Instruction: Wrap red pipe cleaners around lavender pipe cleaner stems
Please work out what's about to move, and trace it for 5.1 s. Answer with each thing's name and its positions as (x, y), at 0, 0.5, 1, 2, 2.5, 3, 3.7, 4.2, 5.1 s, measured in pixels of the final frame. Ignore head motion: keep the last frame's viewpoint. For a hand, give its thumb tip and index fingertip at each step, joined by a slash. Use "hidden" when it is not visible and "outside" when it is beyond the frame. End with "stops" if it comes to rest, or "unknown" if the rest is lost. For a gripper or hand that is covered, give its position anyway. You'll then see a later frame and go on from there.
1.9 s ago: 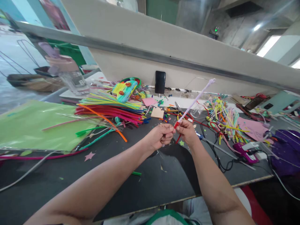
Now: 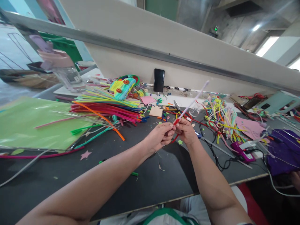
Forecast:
lavender pipe cleaner stems: (187, 108) (184, 109) (182, 110) (167, 114) (174, 113) (171, 108) (158, 105) (161, 106) (163, 108)
red pipe cleaner: (177, 125) (187, 139) (181, 143) (153, 140) (161, 134) (163, 135) (182, 125) (173, 121) (167, 121)
left hand: (174, 126)/(174, 130) (174, 127)/(173, 132) (174, 127)/(175, 132) (173, 124)/(170, 125) (171, 119)/(170, 123) (172, 124)/(172, 122) (168, 121)/(166, 124) stops
right hand: (176, 125)/(176, 125) (178, 127)/(176, 124) (175, 126)/(175, 124) (171, 128)/(171, 131) (173, 126)/(171, 125) (171, 125)/(169, 125) (168, 123)/(169, 124) (170, 124)/(172, 126) (170, 123)/(171, 127)

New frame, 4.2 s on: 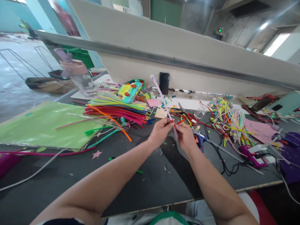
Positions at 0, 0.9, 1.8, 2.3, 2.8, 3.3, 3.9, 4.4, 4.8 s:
lavender pipe cleaner stems: (166, 108) (168, 110) (169, 109) (170, 123) (170, 122) (164, 117) (163, 118) (169, 121) (170, 123)
red pipe cleaner: (178, 123) (172, 122) (169, 142) (165, 136) (165, 137) (172, 127) (179, 116) stops
right hand: (175, 126)/(178, 128) (175, 125)/(176, 128) (172, 129)/(174, 132) (171, 128)/(172, 123) (174, 129)/(174, 125) (175, 127)/(174, 126) (173, 127)/(176, 133) (175, 131)/(178, 134) (174, 128)/(177, 131)

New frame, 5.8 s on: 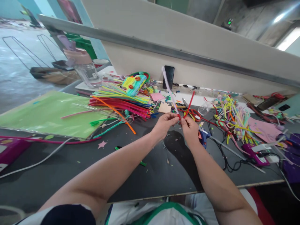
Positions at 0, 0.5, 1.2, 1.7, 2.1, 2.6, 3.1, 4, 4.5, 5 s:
lavender pipe cleaner stems: (174, 102) (166, 106) (168, 106) (168, 106) (167, 107) (170, 110) (171, 106) (173, 103) (168, 101) (169, 106)
red pipe cleaner: (188, 109) (187, 111) (187, 112) (186, 112) (185, 110) (182, 114) (180, 117) (178, 117) (191, 110) (185, 115)

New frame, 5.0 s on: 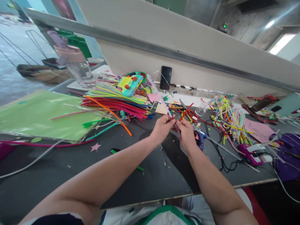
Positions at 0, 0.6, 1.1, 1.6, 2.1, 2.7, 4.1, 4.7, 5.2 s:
lavender pipe cleaner stems: (165, 107) (172, 103) (167, 103) (165, 107) (170, 109) (169, 106) (170, 106) (169, 116) (172, 117)
red pipe cleaner: (182, 116) (174, 122) (185, 116) (184, 117) (176, 121) (182, 118) (174, 122) (182, 120) (182, 118)

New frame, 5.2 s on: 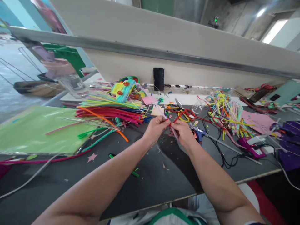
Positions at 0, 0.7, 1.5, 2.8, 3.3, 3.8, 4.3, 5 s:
lavender pipe cleaner stems: (166, 119) (161, 109) (158, 107) (162, 104) (156, 111) (157, 108) (160, 105) (158, 112)
red pipe cleaner: (177, 119) (167, 124) (178, 118) (176, 118) (179, 117) (172, 121) stops

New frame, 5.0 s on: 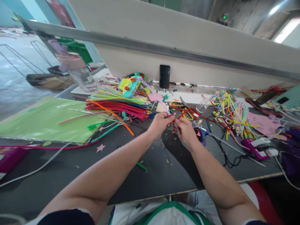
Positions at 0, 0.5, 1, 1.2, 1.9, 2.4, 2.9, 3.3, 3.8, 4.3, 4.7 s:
lavender pipe cleaner stems: (165, 108) (166, 106) (169, 105) (168, 106) (187, 108) (179, 111) (178, 109) (180, 110) (180, 113) (171, 102) (172, 101)
red pipe cleaner: (180, 117) (172, 121) (178, 117) (180, 116) (185, 127) (178, 124) (178, 122) (180, 122) (179, 124) (174, 114) (174, 114)
left hand: (176, 117)/(171, 121) (174, 120)/(173, 121) (175, 117)/(173, 118) (174, 116)/(172, 118) (176, 117)/(177, 119) (182, 127)/(180, 129) (181, 127)/(177, 131) (182, 126)/(176, 130) (179, 127)/(176, 131) (177, 117)/(175, 122) (174, 113)/(173, 120)
right hand: (175, 119)/(176, 123) (172, 125)/(172, 125) (177, 118)/(177, 120) (184, 114)/(181, 115) (182, 116)/(181, 115) (179, 119)/(179, 120) (178, 121)/(176, 119) (178, 120)/(178, 120) (179, 120)/(179, 123) (176, 119)/(175, 119) (175, 120)/(176, 113)

